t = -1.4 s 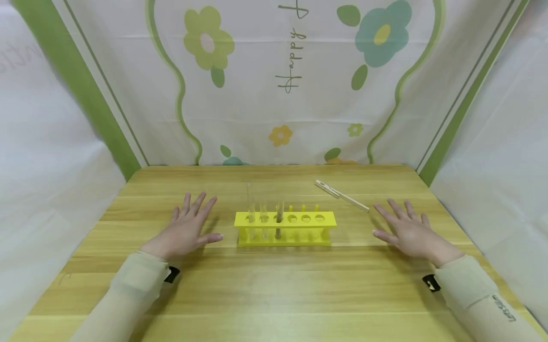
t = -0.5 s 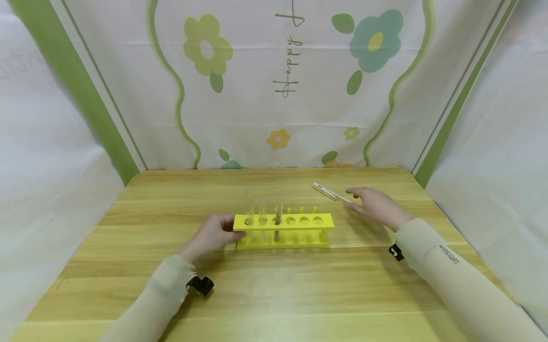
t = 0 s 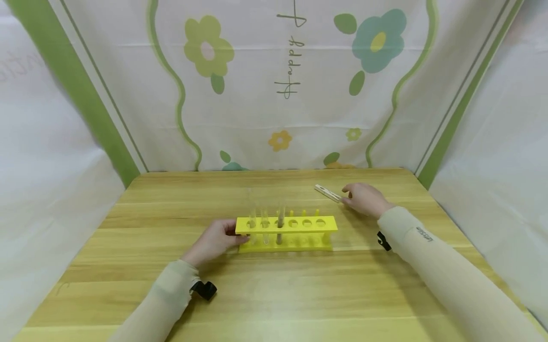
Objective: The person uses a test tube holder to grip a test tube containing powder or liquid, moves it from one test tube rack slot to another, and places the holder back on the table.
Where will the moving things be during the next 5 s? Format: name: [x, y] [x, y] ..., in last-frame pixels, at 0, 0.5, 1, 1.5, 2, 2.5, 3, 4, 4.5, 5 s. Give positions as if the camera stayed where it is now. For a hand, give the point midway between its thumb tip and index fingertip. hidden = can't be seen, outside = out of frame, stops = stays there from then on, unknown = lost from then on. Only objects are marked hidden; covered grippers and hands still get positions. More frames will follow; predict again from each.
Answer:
wooden test tube holder: [337, 197] [335, 197] [341, 192] [344, 185] [335, 191] [320, 193] [308, 198] [304, 200] [303, 205] [301, 213]
right hand: [343, 196] [337, 201] [345, 197] [347, 189] [340, 199] [327, 198] [313, 201] [309, 202] [307, 208] [305, 215]

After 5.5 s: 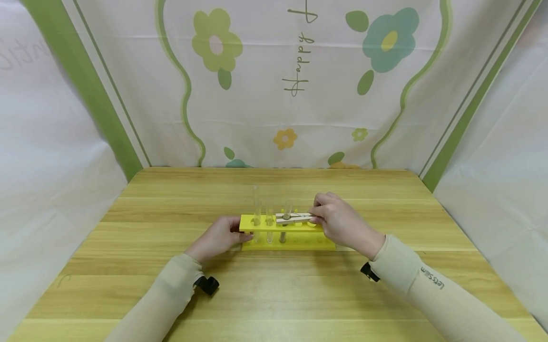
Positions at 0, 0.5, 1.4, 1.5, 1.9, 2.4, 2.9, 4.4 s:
wooden test tube holder: [306, 218] [306, 214] [317, 192] [320, 190] [326, 186] [327, 191] [324, 198] [317, 216]
glass test tube with dark powder: [285, 219] [286, 216] [293, 197] [296, 194] [302, 190] [304, 195] [302, 202] [297, 219]
right hand: [309, 219] [310, 216] [323, 193] [326, 191] [333, 188] [334, 192] [330, 199] [321, 219]

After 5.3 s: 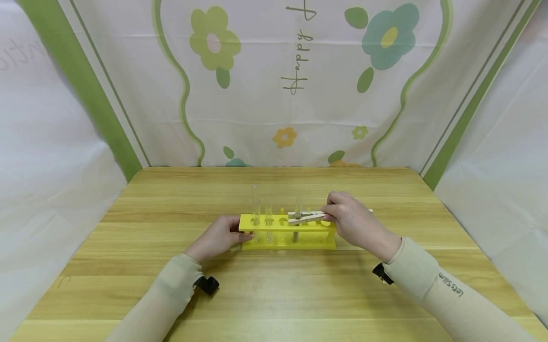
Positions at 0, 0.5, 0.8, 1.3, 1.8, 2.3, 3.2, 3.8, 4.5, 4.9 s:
wooden test tube holder: [318, 216] [320, 209] [320, 204] [324, 195] [336, 181] [345, 173] [360, 170] [363, 173] [368, 177] [370, 180]
right hand: [322, 217] [325, 211] [327, 207] [330, 196] [344, 184] [353, 179] [364, 178] [367, 180] [373, 184] [374, 186]

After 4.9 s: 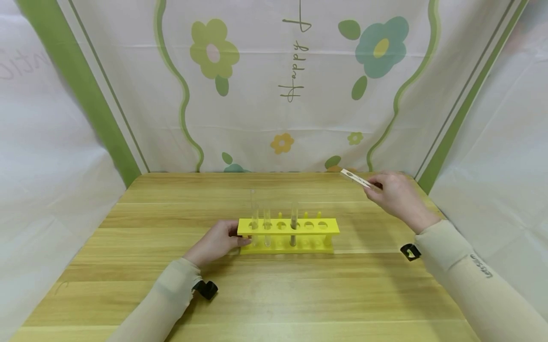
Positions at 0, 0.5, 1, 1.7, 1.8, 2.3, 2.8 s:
wooden test tube holder: [365, 183] [364, 188] [360, 194] [356, 204] [356, 205] [352, 208] [352, 209]
right hand: [369, 189] [367, 194] [364, 200] [359, 210] [359, 212] [357, 216] [356, 217]

